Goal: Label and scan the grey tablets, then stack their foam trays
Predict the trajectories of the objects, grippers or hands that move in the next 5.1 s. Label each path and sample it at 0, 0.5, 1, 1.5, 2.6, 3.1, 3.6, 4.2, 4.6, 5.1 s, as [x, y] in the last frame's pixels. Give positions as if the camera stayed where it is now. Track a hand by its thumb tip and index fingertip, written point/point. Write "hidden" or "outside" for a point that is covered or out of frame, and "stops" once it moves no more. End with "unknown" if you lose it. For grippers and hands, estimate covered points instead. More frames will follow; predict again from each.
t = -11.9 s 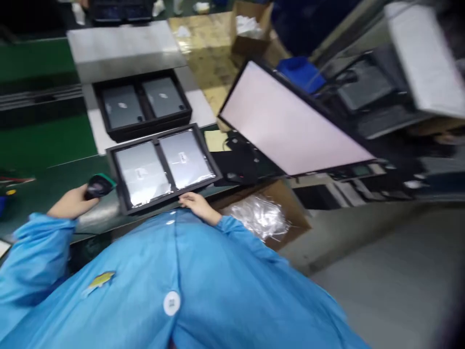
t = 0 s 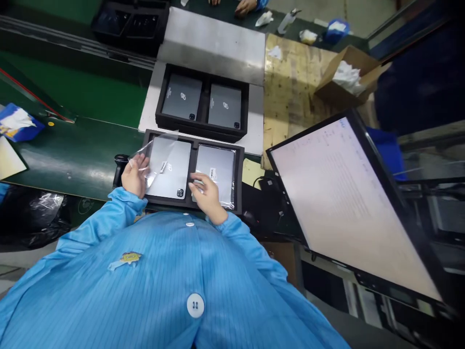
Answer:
grey tablet: [169, 169] [169, 169] [169, 169] [169, 169] [168, 156] [171, 150] [170, 158] stops
clear plastic sleeve: [158, 160] [137, 150] [70, 123] [80, 142] [92, 145] stops
clear plastic sleeve: [217, 174] [217, 174] [217, 174] [217, 174] [217, 174] [217, 174] [220, 169] [211, 164] [205, 161] hidden
white barcode label: [163, 167] [167, 167] [167, 166] [166, 165] [197, 161] hidden hidden hidden hidden hidden
left hand: [134, 158]/[140, 156] [114, 143]/[122, 144] [83, 159]/[88, 149] [108, 165]/[108, 154] [179, 182]/[187, 179] [173, 172]/[177, 170] [217, 190]/[211, 184] [204, 160]/[199, 164] [195, 156]/[192, 161] unknown
right hand: [191, 183]/[192, 179] [168, 171]/[167, 171] [167, 168]/[169, 170] [166, 167]/[168, 170] [198, 165]/[196, 164] [176, 166]/[178, 167] [259, 191]/[252, 196] [225, 180]/[223, 185] [212, 172]/[212, 176] [214, 173]/[215, 176]

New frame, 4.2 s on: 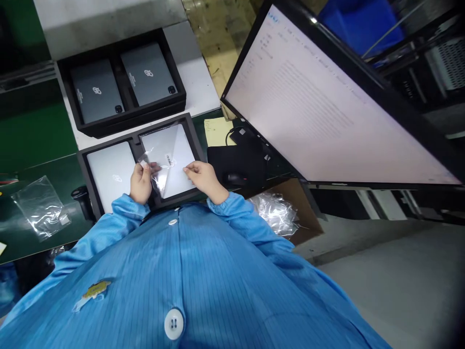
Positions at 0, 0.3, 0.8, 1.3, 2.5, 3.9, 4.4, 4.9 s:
black foam tray: [142, 169] [142, 169] [142, 169] [142, 169] [142, 169] [137, 172] [105, 73] [109, 79]
grey tablet: [169, 160] [169, 160] [169, 160] [169, 160] [167, 161] [143, 71] stops
clear plastic sleeve: [163, 158] [156, 158] hidden hidden [37, 212] stops
left hand: [146, 162]/[150, 165] [136, 163]/[141, 166] unknown
right hand: [182, 168]/[185, 173] [171, 163]/[173, 167] stops

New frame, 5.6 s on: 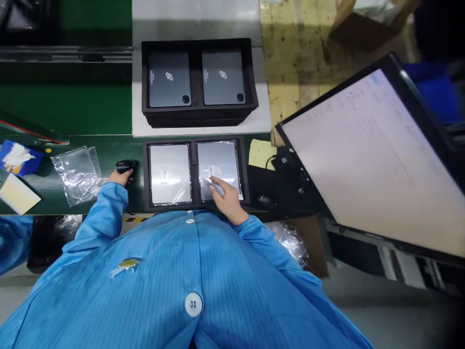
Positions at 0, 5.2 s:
black computer mouse: [264, 201] [276, 190]
right hand: [210, 187]/[208, 180] [260, 183]/[284, 187]

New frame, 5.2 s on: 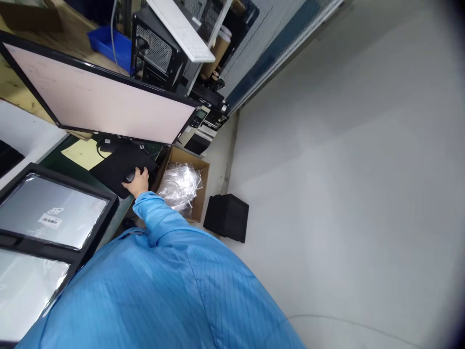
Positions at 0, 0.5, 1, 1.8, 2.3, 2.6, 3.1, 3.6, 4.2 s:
black computer mouse: [132, 176] [132, 177] [135, 183] [140, 187] stops
grey tablet: [25, 291] [25, 291] [25, 291] [25, 291] [25, 291] [25, 291] [25, 291] [26, 281] outside
clear plastic sleeve: [25, 291] [25, 291] [25, 291] outside outside outside outside outside outside
white barcode label: hidden hidden hidden [5, 314] [18, 302] [10, 305] [4, 308] [47, 257] hidden
right hand: [121, 184]/[136, 168] [122, 184]/[136, 168] [126, 190]/[142, 173] [51, 269]/[55, 265] [30, 297]/[32, 287] [23, 301]/[27, 290] [16, 306]/[23, 291] [57, 254]/[68, 242] [32, 276]/[30, 279]

